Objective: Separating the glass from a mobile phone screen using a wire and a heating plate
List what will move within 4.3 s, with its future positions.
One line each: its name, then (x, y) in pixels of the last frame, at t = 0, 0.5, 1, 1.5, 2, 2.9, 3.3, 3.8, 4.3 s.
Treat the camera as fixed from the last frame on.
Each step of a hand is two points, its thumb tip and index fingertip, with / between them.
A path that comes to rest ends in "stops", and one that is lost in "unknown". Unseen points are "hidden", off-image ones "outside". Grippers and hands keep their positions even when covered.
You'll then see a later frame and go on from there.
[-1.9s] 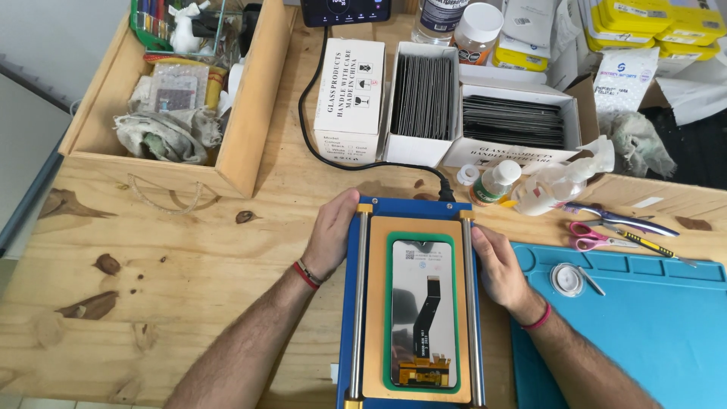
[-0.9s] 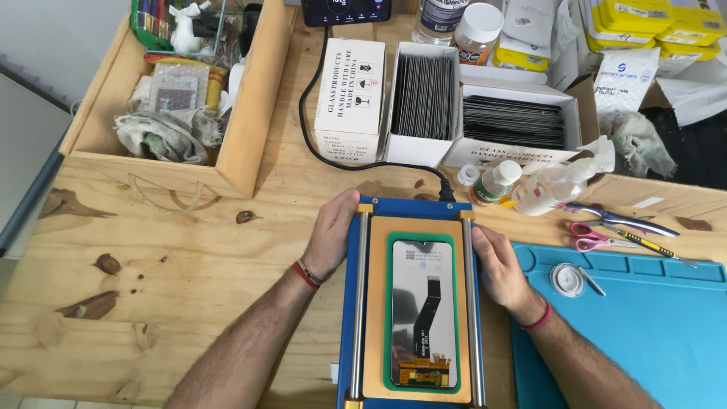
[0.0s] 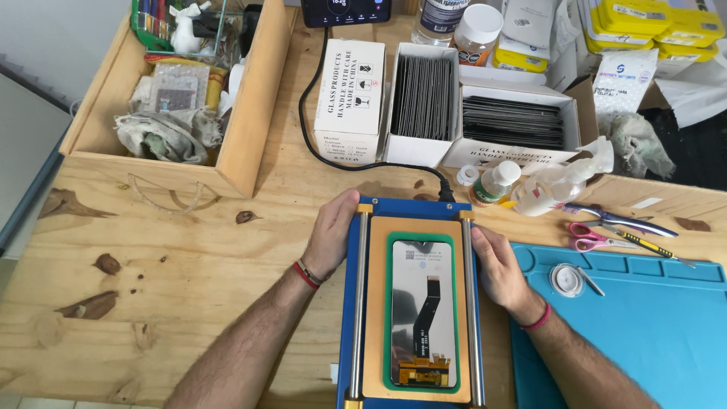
left hand: (355, 193)/(364, 218) (355, 194)/(366, 216) (355, 193)/(365, 216) (355, 193)/(366, 217) (354, 193)/(363, 217) (355, 194)/(364, 218) (355, 194)/(365, 217) (355, 195)/(370, 213) (436, 273)/(413, 200)

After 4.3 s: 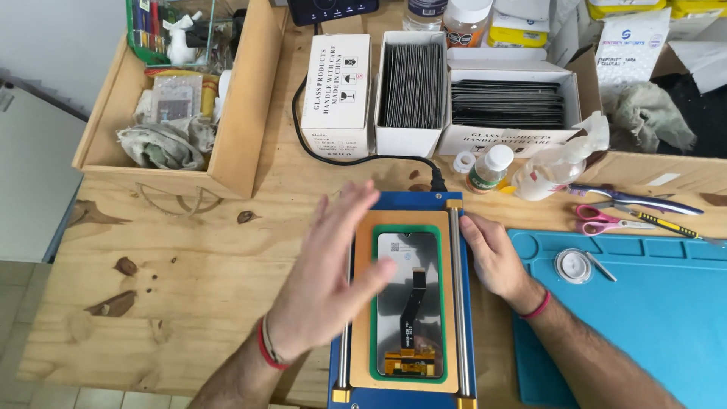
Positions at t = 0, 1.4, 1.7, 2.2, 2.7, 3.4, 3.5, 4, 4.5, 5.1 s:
left hand: (391, 263)/(379, 191) (497, 377)/(446, 243) (497, 377)/(446, 243) (497, 377)/(448, 244) (494, 390)/(453, 239) (339, 184)/(370, 184) (340, 186)/(372, 188) (342, 186)/(369, 189) (319, 269)/(349, 221) (338, 305)/(382, 240)
right hand: (464, 219)/(469, 245) (464, 218)/(474, 246) (464, 218)/(476, 245) (464, 218)/(477, 246) (465, 218)/(476, 246) (462, 208)/(461, 243) (461, 210)/(461, 245) (458, 208)/(458, 246) (509, 228)/(480, 230) (457, 292)/(419, 246)

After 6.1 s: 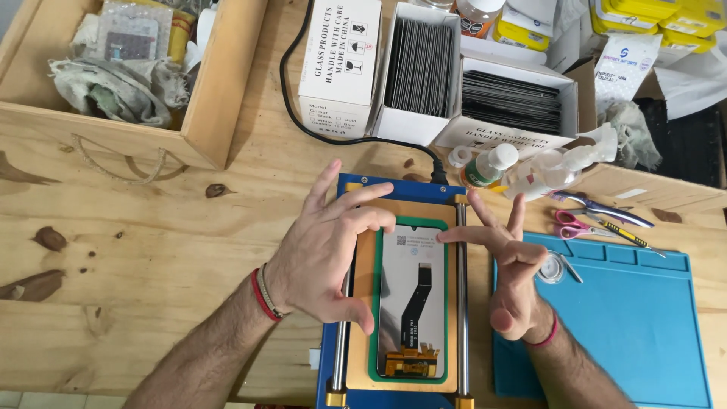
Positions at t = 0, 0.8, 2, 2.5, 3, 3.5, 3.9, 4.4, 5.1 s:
left hand: (371, 332)/(382, 225) (380, 331)/(390, 226) (365, 339)/(385, 222) (393, 353)/(401, 236) (417, 382)/(445, 238) (521, 373)/(467, 243) (516, 373)/(465, 243) (524, 373)/(470, 238) (344, 160)/(375, 170)
right hand: (501, 323)/(499, 268) (538, 309)/(481, 240) (493, 302)/(433, 240) (470, 298)/(426, 237) (582, 264)/(549, 228) (572, 238)/(546, 219) (583, 240)/(554, 221) (581, 239)/(551, 220) (470, 222)/(466, 249)

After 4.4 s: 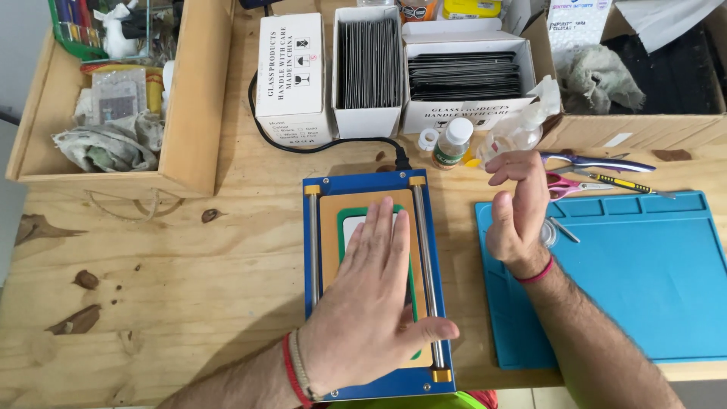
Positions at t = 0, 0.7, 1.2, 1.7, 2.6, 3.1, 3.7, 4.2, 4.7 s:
left hand: (456, 331)/(403, 214) (298, 166)/(332, 169) (300, 165)/(333, 170) (297, 163)/(335, 169) (297, 163)/(329, 169) stops
right hand: (507, 196)/(492, 183) (427, 201)/(433, 227) (426, 201)/(435, 227) (430, 198)/(438, 229) (428, 199)/(435, 229) (426, 198)/(434, 228) (421, 195)/(430, 229) stops

